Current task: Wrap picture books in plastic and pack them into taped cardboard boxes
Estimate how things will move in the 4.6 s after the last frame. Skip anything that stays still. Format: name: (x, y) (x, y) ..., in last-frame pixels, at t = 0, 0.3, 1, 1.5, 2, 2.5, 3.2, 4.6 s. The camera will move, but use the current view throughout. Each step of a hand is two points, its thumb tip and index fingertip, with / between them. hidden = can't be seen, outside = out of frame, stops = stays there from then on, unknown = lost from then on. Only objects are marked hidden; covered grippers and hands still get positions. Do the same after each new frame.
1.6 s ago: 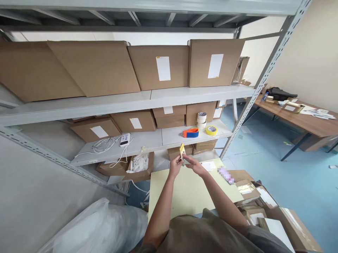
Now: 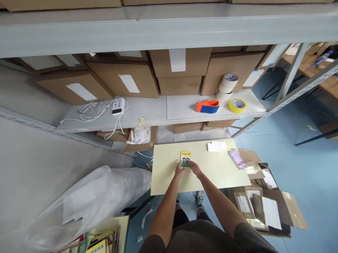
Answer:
small yellow and green picture book: (185, 160) (165, 156) (159, 155) stops
orange and blue tape dispenser: (208, 107) (208, 107) (208, 107) (208, 107) (205, 106) (210, 119) (224, 165) (230, 172)

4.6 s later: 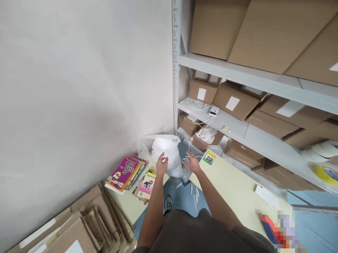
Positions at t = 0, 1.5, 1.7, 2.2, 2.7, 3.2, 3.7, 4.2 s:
translucent white plastic wrap sheet: hidden (181, 137) (199, 144) (244, 169) (249, 180) (228, 177) (227, 182) (219, 183)
left hand: (166, 157)/(164, 153) (179, 144)/(178, 140) (195, 148)/(194, 147) (248, 172)/(246, 169) (247, 177)/(246, 180) (225, 169)/(228, 176) (213, 169)/(211, 170) (202, 163)/(198, 160)
right hand: (185, 160)/(184, 152) (184, 141)/(180, 141) (203, 148)/(199, 147) (239, 184)/(244, 171) (239, 185)/(242, 177) (232, 177)/(224, 174) (253, 204)/(245, 202) (245, 205)/(242, 208)

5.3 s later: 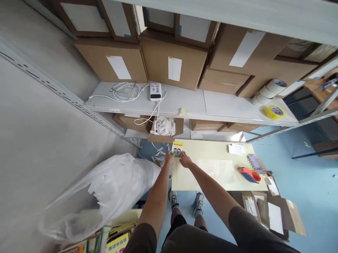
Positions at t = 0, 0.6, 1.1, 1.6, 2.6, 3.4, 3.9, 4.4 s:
small yellow and green picture book: (177, 149) (186, 166) (186, 169) (195, 168) (194, 171) (198, 169) (211, 170) (207, 168)
translucent white plastic wrap sheet: (207, 172) (207, 172) (209, 172) (214, 175) (207, 172) (205, 169) (212, 170) (209, 168)
right hand: (180, 160)/(178, 154) (192, 171)/(193, 170) (187, 179)/(185, 172) (196, 168)/(196, 168) (200, 166)/(193, 169) (205, 167)/(202, 167) (221, 166)/(216, 166) (210, 167)/(207, 166)

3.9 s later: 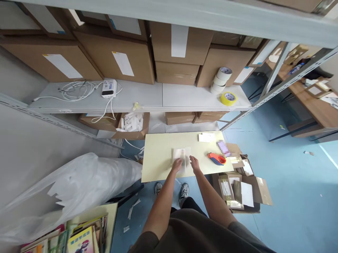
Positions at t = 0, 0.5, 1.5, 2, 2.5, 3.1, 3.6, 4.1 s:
small yellow and green picture book: (181, 160) (177, 159) (188, 158) (157, 149) (150, 149) hidden hidden hidden
translucent white plastic wrap sheet: (182, 160) (178, 159) (188, 158) (157, 148) (152, 147) stops
left hand: (183, 159)/(183, 159) (175, 161)/(174, 160) (186, 158)/(185, 154) (157, 149)/(155, 146) (146, 151)/(144, 146) (123, 210)/(113, 203) outside outside
right hand: (189, 155)/(187, 156) (179, 157)/(178, 157) (193, 155)/(191, 154) (161, 147)/(160, 146) (157, 149)/(160, 144) (128, 197)/(123, 184) outside outside

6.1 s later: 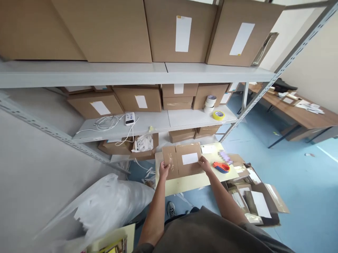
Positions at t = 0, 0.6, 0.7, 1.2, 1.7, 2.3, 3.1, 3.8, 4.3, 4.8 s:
small cardboard box with white label: (183, 160) (190, 157) (190, 157) (193, 158) (190, 160) (190, 158) (189, 158) (189, 160) (186, 164) (188, 163)
left hand: (170, 164)/(166, 160) (181, 159)/(175, 156) (183, 158)/(178, 156) (185, 159)/(179, 151) (177, 156)/(172, 153) (183, 157)/(178, 152) (185, 159)/(179, 153) (183, 159)/(182, 157) (182, 158)/(182, 156) (183, 158)/(178, 156)
right hand: (199, 162)/(198, 159) (204, 161)/(204, 154) (204, 161)/(204, 153) (203, 160)/(204, 152) (202, 160)/(200, 156) (200, 157)/(200, 152) (198, 160)/(203, 155) (196, 163)/(199, 156) unknown

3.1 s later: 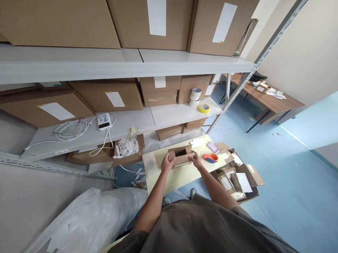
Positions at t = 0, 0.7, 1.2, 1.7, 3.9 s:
orange and blue tape dispenser: (210, 158) (210, 158) (210, 158) (210, 158) (196, 156)
small cardboard box with white label: (180, 156) (180, 158) (177, 163) (179, 162) (186, 162)
left hand: (175, 158)/(169, 153) (174, 158)/(172, 156) (173, 157)/(172, 155) (174, 157)/(168, 156) (182, 157)/(174, 153)

